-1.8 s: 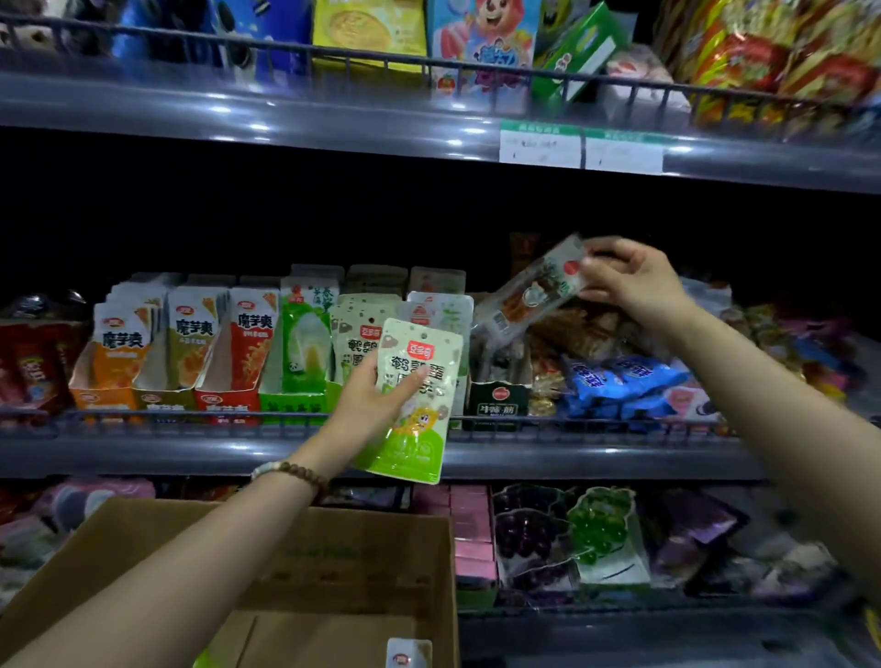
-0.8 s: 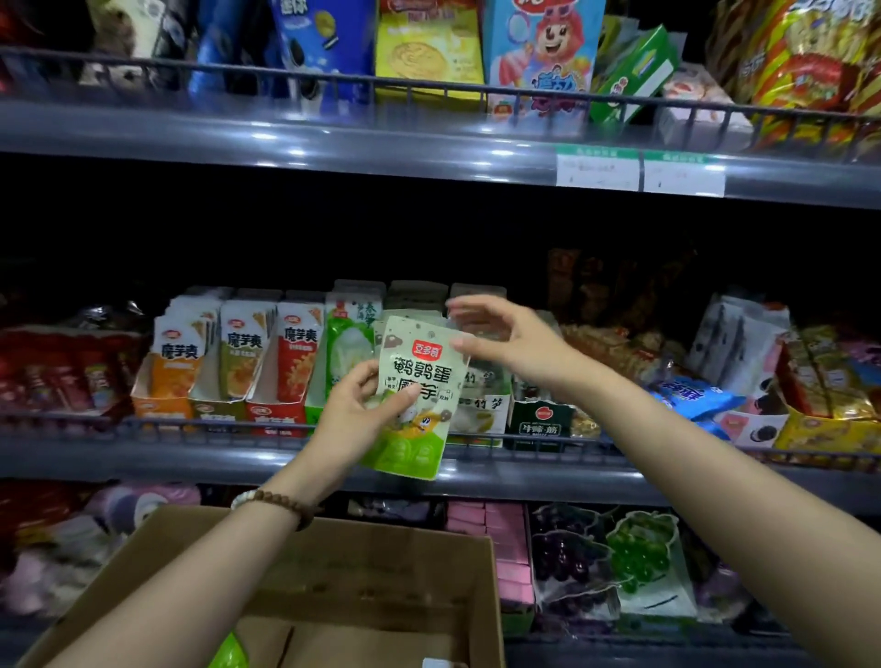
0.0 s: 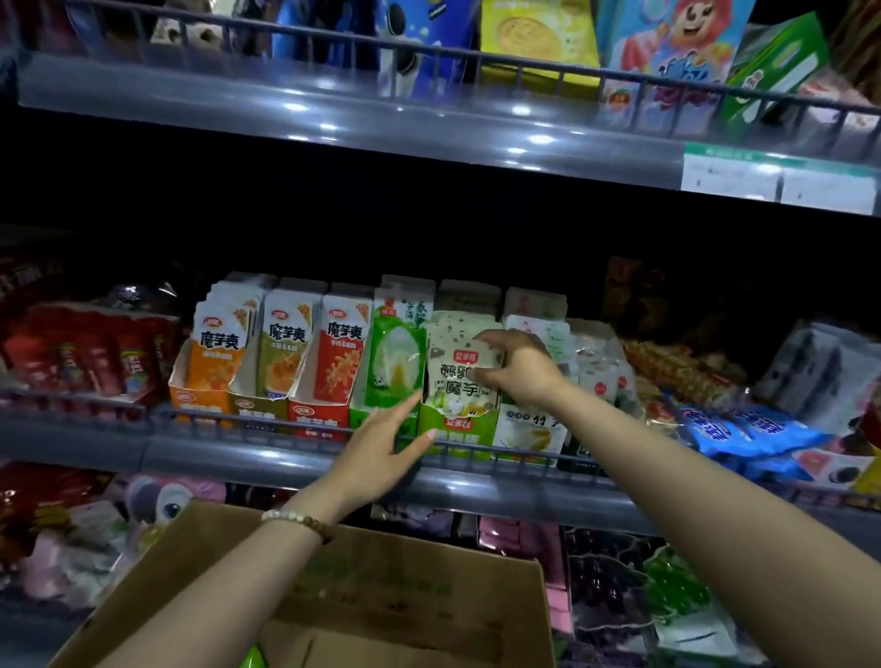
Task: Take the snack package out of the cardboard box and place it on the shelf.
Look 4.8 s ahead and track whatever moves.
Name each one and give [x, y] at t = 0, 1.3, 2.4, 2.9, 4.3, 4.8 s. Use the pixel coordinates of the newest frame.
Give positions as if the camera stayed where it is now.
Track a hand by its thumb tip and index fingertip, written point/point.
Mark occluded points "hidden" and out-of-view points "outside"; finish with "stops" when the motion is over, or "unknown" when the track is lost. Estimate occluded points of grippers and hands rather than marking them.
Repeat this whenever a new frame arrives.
red and white konjac packet: hidden outside outside [336, 642] [301, 593] [410, 559]
small clear meat snack packet: hidden hidden outside outside [331, 624] [493, 611]
left hand: [438, 430]/[423, 383] outside outside [324, 607]/[334, 594] [323, 620]/[336, 599] [435, 575]/[419, 556]
right hand: [466, 373]/[476, 333] outside outside outside [360, 644]/[355, 656] [486, 634]/[482, 603]

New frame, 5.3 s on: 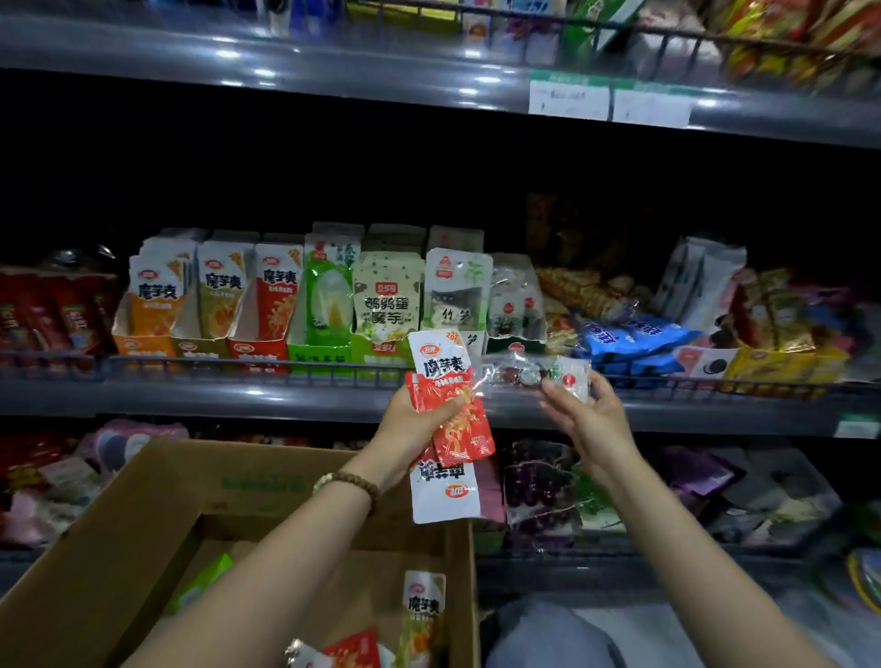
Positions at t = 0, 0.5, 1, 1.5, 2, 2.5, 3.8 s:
red and white konjac packet: [452, 395] [448, 376] [441, 381] [420, 419] [335, 509] [304, 505] [295, 255]
red and white konjac packet: [442, 475] [436, 442] [430, 447] [321, 437] [280, 463] [256, 466] [271, 249]
small clear meat snack packet: [534, 375] [527, 291] [512, 307] stops
left hand: [464, 396]/[451, 382] [464, 373]/[453, 359] [456, 382]/[444, 365] [295, 374]/[321, 391] [267, 488]/[252, 459] [274, 489]/[302, 500] [212, 293]/[214, 272]
right hand: [544, 386]/[559, 368] [534, 295]/[535, 257] [505, 311]/[517, 274] [421, 391]/[414, 399] [326, 480]/[314, 484] [286, 460]/[283, 454] [277, 245]/[301, 209]

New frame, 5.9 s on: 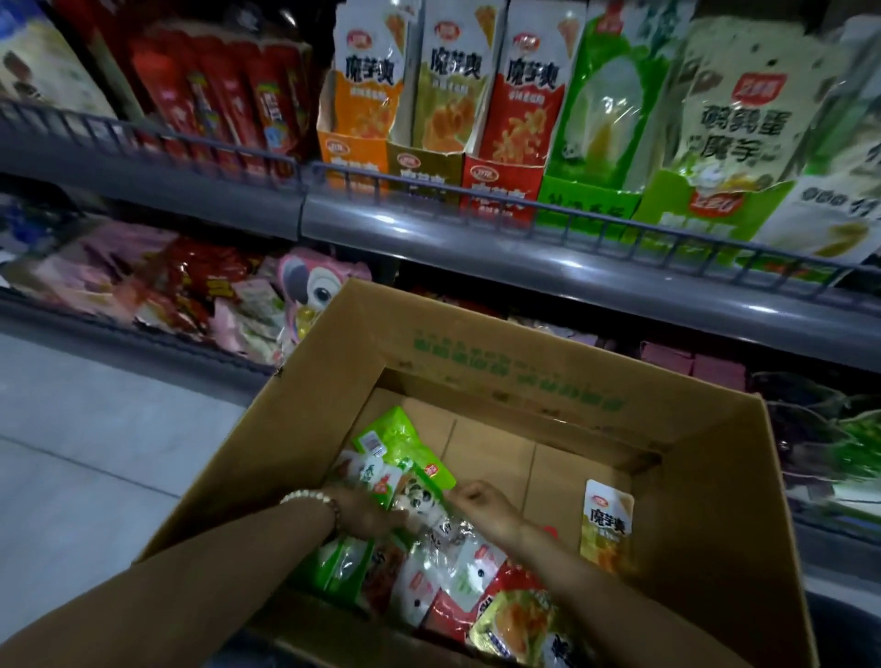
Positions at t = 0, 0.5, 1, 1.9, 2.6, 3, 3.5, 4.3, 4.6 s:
green bamboo shoot packets: [351, 530] [371, 519] [401, 532] [529, 458] [577, 444] [589, 442] [584, 479] [565, 467] [642, 439]
clear panda bamboo shoot pouch: hidden hidden hidden [600, 486] [453, 430] [416, 409] [417, 404] [436, 369] [463, 407]
left hand: [417, 501]/[366, 493] [393, 494]/[382, 465] [409, 484]/[418, 459] [549, 458]/[548, 441] [566, 475]/[531, 411] [481, 392]/[477, 371] [496, 385]/[487, 411] [509, 422]/[522, 394] [495, 420]/[509, 388]
right hand: [436, 494]/[450, 517] [438, 478]/[437, 496] [443, 502]/[441, 499] [579, 362]/[590, 342] [572, 406]/[573, 394] [633, 401]/[599, 384] [597, 428]/[575, 400] [577, 430]/[568, 404] [634, 394]/[635, 377]

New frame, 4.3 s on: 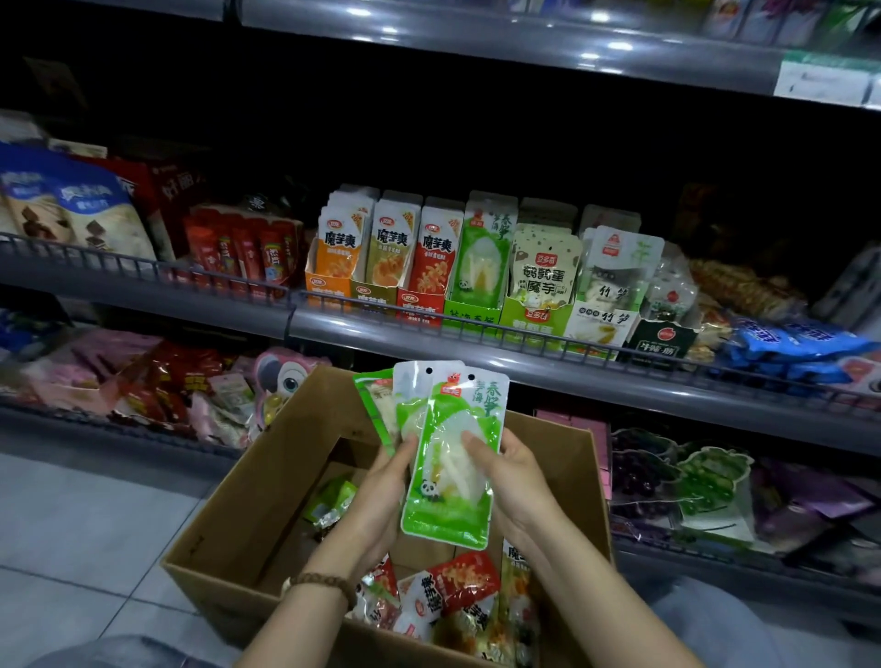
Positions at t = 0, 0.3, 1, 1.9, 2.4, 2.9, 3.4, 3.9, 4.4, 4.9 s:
green bamboo shoot packets: [452, 455] [490, 435] [430, 455] [449, 397] [462, 303] [491, 229] [481, 266] stops
clear panda bamboo shoot pouch: [380, 408] [395, 428] [379, 411] [396, 375] [417, 271] [383, 257] [404, 284] [416, 260] [551, 276] [735, 203]
left hand: [422, 435]/[431, 422] [414, 435]/[422, 415] [437, 438]/[426, 417] [450, 417]/[438, 391] [456, 311]/[444, 285] [409, 246]/[412, 247] [406, 269]/[412, 269] [427, 249]/[427, 250] [495, 295]/[494, 278] [592, 288]/[587, 274]
right hand: [461, 438]/[458, 426] [492, 416]/[490, 406] [432, 429]/[446, 415] [465, 361]/[480, 338] [478, 299]/[482, 235] [494, 225]/[511, 202] [490, 252]/[495, 207] [453, 239]/[456, 244] [598, 243]/[592, 244] [706, 231]/[713, 227]

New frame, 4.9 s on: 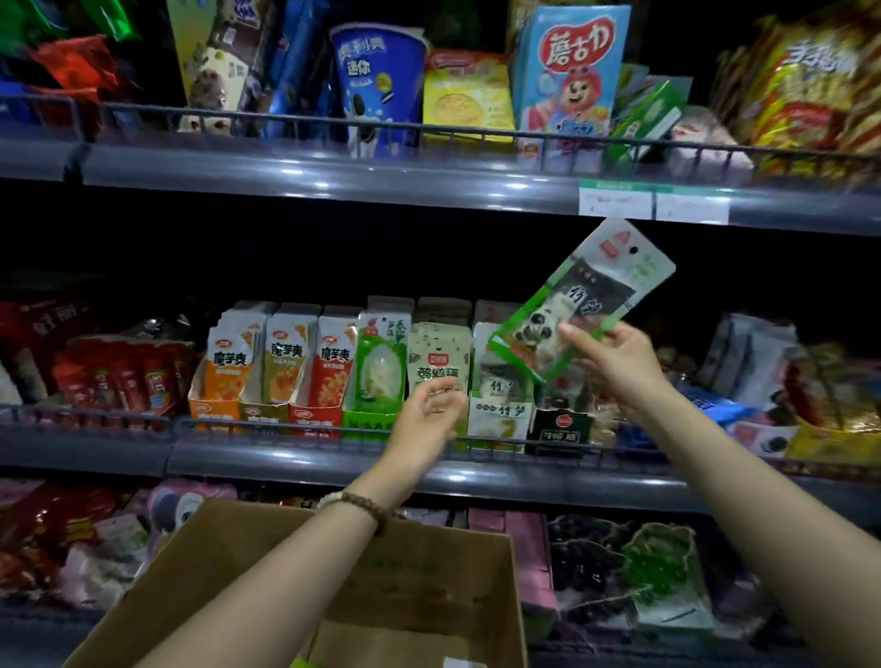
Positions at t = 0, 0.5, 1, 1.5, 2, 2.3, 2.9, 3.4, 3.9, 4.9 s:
clear panda bamboo shoot pouch: [584, 300] [512, 355] [504, 374] stops
red and white konjac packet: outside outside outside outside outside outside outside outside outside [353, 626]
left hand: [467, 394]/[463, 379] [489, 376]/[478, 356] [485, 383]/[479, 384] [464, 411]/[458, 384] [345, 656]/[342, 623] outside outside outside outside [326, 631]/outside
right hand: [559, 330]/[565, 325] [512, 380]/[512, 374] [510, 393]/[519, 393] [523, 389]/[538, 364] [399, 616]/[404, 584] outside outside outside outside [367, 634]/[364, 625]

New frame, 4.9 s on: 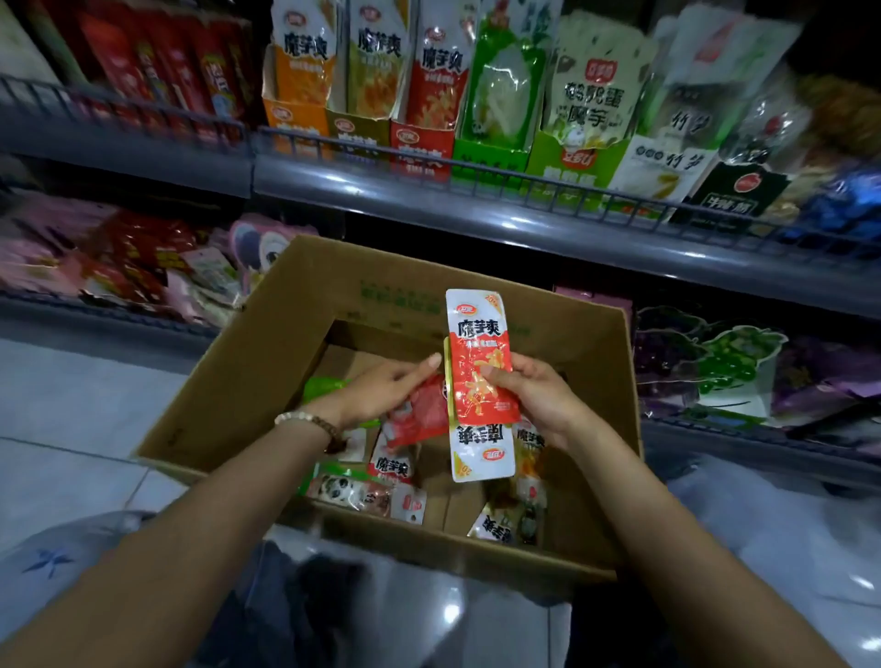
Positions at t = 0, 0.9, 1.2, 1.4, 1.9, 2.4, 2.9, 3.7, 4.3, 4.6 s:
red and white konjac packet: [480, 357] [426, 217] [378, 166] [383, 139] outside [429, 45] outside stops
yellow and white konjac packet: [479, 443] [387, 308] [325, 226] [312, 169] [324, 87] [322, 106] [296, 83] [385, 19] outside outside
red and white konjac packet: [418, 412] [357, 240] [300, 168] [276, 121] [276, 50] [267, 75] [187, 51] [256, 96] [290, 90] [348, 116]
left hand: [445, 359]/[441, 392] [412, 287]/[398, 255] [360, 232]/[341, 198] [344, 176]/[324, 149] [339, 94]/[320, 69] [325, 116]/[321, 105] [255, 43]/[256, 66] [276, 94]/[274, 96] [305, 87]/[256, 21] [391, 101]/[376, 66]
right hand: [479, 368]/[472, 362] [436, 235]/[501, 174] [415, 166]/[429, 119] [414, 137]/[427, 102] outside [437, 43]/outside [342, 148]/[329, 148] outside [334, 26]/[327, 43] [357, 71]/[363, 74]

